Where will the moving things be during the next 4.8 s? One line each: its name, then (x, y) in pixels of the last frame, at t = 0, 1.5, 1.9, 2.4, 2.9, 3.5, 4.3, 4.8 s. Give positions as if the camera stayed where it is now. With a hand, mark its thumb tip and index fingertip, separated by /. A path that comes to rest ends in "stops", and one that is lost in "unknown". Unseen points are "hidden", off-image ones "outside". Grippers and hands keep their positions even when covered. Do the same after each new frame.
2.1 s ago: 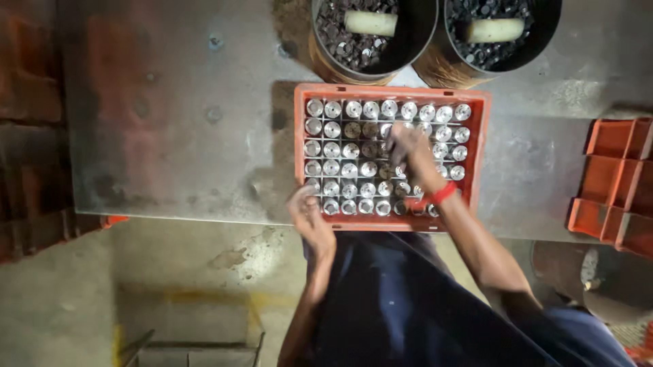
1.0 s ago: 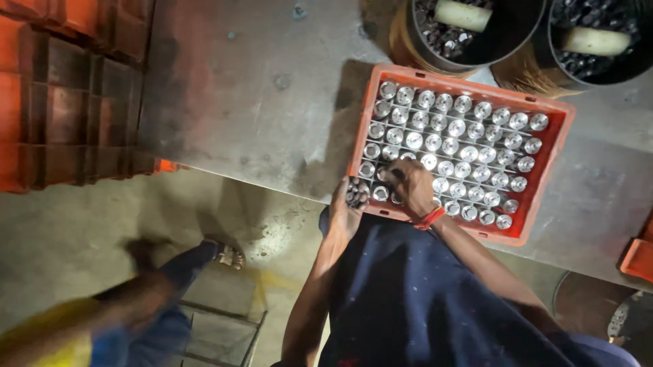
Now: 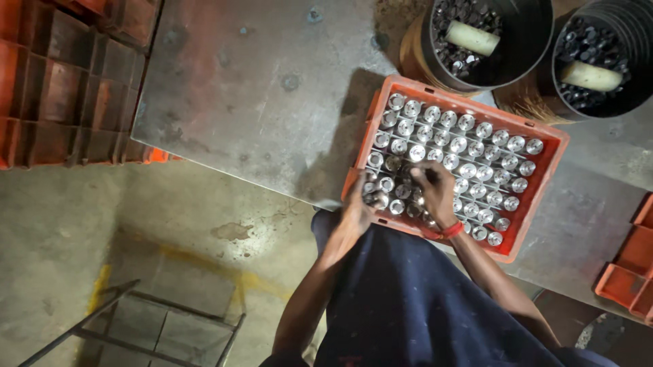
handful of small dark caps: (372, 199) (360, 183) (380, 168) (370, 178) (373, 176) (380, 176) (382, 200) (374, 205)
left hand: (363, 172)/(371, 179) (352, 164)/(363, 166) (382, 165)/(385, 160) (365, 154)/(374, 160) (372, 155)/(383, 160) (385, 165)/(380, 155) (386, 189)/(390, 180) (374, 187)/(378, 187)
right hand: (411, 173)/(413, 168) (400, 148)/(406, 146) (398, 164)/(394, 155) (405, 119)/(410, 116) (408, 139)/(410, 132) (399, 164)/(398, 170) (407, 188)/(405, 178) (413, 173)/(417, 168)

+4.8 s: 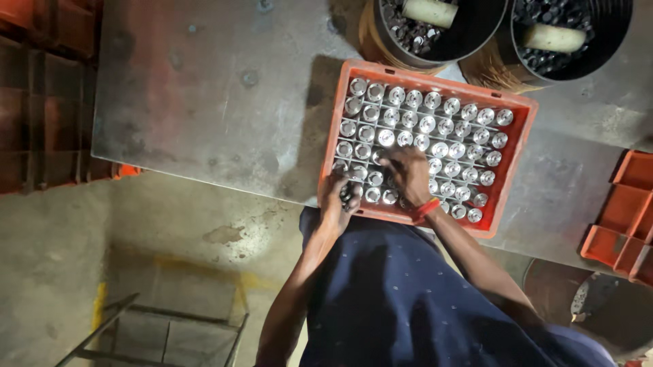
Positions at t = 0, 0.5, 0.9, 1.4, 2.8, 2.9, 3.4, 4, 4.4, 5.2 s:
handful of small dark caps: (349, 196) (363, 183) (353, 184) (359, 176) (383, 193) (387, 207) (369, 220) (362, 174) (356, 190) (376, 207)
left hand: (347, 178)/(351, 177) (363, 166)/(360, 157) (344, 162)/(347, 160) (357, 156)/(368, 155) (382, 186)/(379, 174) (388, 200)/(383, 187) (362, 206)/(365, 205) (367, 173)/(366, 166) (355, 172)/(361, 175) (371, 188)/(377, 192)
right hand: (383, 160)/(388, 154) (374, 178)/(373, 170) (383, 131)/(390, 127) (392, 138)/(395, 132) (403, 192)/(393, 180) (401, 210)/(391, 198) (413, 119)/(415, 113) (377, 176)/(369, 162) (396, 182)/(404, 178) (413, 180)/(419, 176)

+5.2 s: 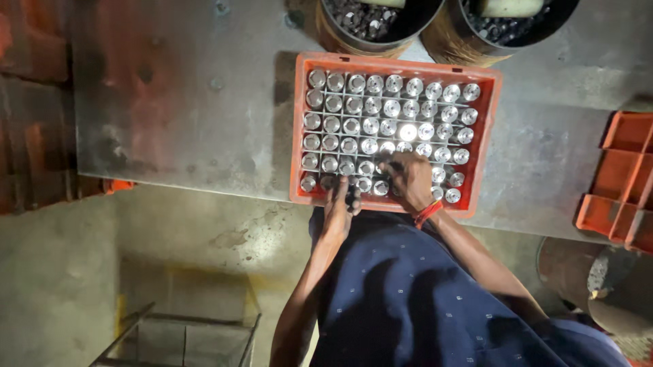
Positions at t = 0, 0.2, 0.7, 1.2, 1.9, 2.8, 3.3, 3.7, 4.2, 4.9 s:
handful of small dark caps: (351, 197) (363, 194) (365, 196) (399, 194) (403, 198) (348, 283) (329, 269) (312, 257) (255, 181) (372, 161)
left hand: (343, 179)/(351, 182) (363, 179)/(368, 175) (359, 184)/(364, 179) (396, 185)/(399, 176) (405, 186)/(403, 177) (338, 263)/(339, 257) (343, 255)/(344, 251) (305, 230)/(308, 226) (247, 164)/(256, 161) (367, 137)/(389, 128)
right hand: (383, 166)/(389, 162) (388, 168)/(388, 161) (406, 174)/(409, 170) (418, 187)/(413, 177) (415, 193)/(409, 185) (413, 36)/(411, 26) (362, 55)/(343, 41) (363, 28)/(354, 11) outside (365, 151)/(369, 144)

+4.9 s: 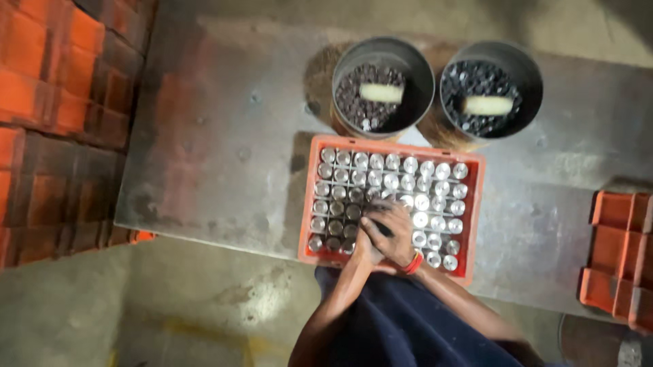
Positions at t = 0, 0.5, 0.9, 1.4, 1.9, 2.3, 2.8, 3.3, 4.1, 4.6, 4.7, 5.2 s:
handful of small dark caps: (373, 226) (385, 231) (374, 237) (371, 248) (381, 257) (430, 264) (403, 259) (373, 262) (352, 230) (342, 234) (343, 233) (345, 228)
left hand: (369, 205)/(388, 198) (378, 216)/(394, 207) (376, 222)/(382, 213) (370, 232)/(375, 235) (379, 241)/(383, 242) (432, 257)/(434, 246) (401, 242)/(405, 247) (372, 243)/(379, 252) (354, 224)/(358, 216) (334, 214)/(343, 218) (336, 213)/(344, 213) (344, 207)/(349, 212)
right hand: (365, 218)/(368, 213) (457, 192)/(452, 181) (476, 155)/(483, 138) (418, 233)/(418, 226) (454, 250)/(457, 244) (444, 260)/(441, 253) (450, 262)/(452, 254) (389, 238)/(388, 231) (366, 221)/(365, 209) (368, 190)/(374, 186) (367, 193)/(370, 187) (371, 197)/(371, 193)

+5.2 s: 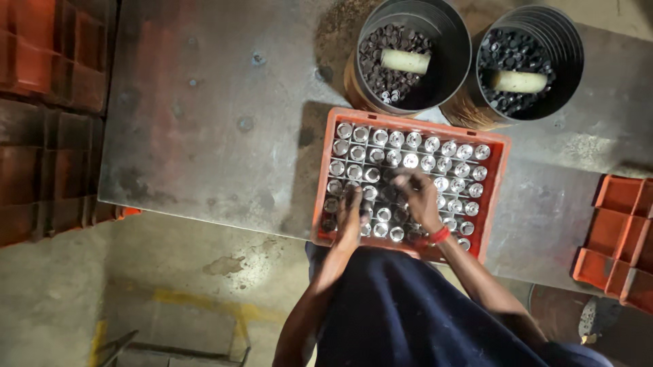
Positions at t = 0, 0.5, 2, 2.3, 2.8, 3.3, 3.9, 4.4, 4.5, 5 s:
handful of small dark caps: (359, 209) (358, 203) (363, 215) (379, 222) (362, 228) (348, 213) (347, 209) (346, 222) (356, 216) (394, 221)
left hand: (360, 188)/(362, 192) (363, 185)/(364, 185) (370, 204)/(370, 197) (385, 210)/(383, 206) (362, 216)/(353, 209) (345, 192)/(341, 186) (342, 186)/(347, 193) (338, 200)/(342, 196) (347, 196)/(353, 190) (386, 191)/(399, 191)
right hand: (393, 179)/(393, 174) (392, 156)/(394, 153) (403, 196)/(404, 190) (404, 200)/(403, 191) (415, 155)/(417, 150) (360, 68)/(356, 58) (392, 58)/(387, 67) (417, 35)/(413, 46) (418, 65)/(411, 76) (394, 206)/(394, 200)

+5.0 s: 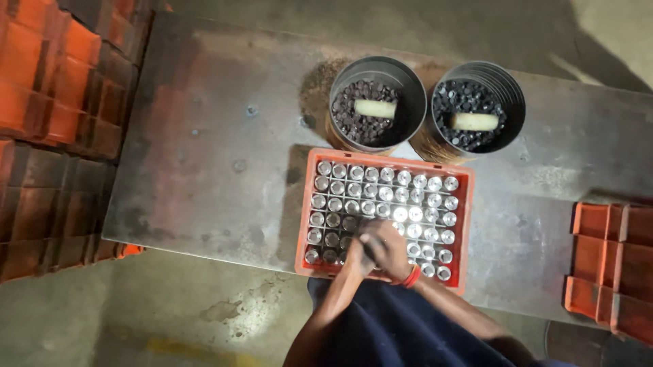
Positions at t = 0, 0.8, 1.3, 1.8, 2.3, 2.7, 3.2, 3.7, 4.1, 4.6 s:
handful of small dark caps: (370, 248) (368, 232) (359, 230) (366, 240) (374, 238) (368, 236) (377, 240) (373, 235) (365, 235) (377, 229)
left hand: (364, 221)/(377, 221) (370, 216)/(375, 215) (356, 215)/(363, 215) (366, 226)/(374, 228) (378, 228)/(383, 219) (364, 222)/(376, 225) (373, 217)/(378, 216) (370, 221)/(378, 223) (363, 218)/(369, 224) (378, 212)/(386, 222)
right hand: (367, 232)/(367, 227) (375, 215)/(371, 208) (387, 169)/(392, 166) (409, 226)/(410, 220) (397, 228)/(397, 219) (404, 214)/(407, 208) (386, 239)/(387, 227) (408, 194)/(412, 190) (394, 192)/(403, 187) (389, 217)/(385, 207)

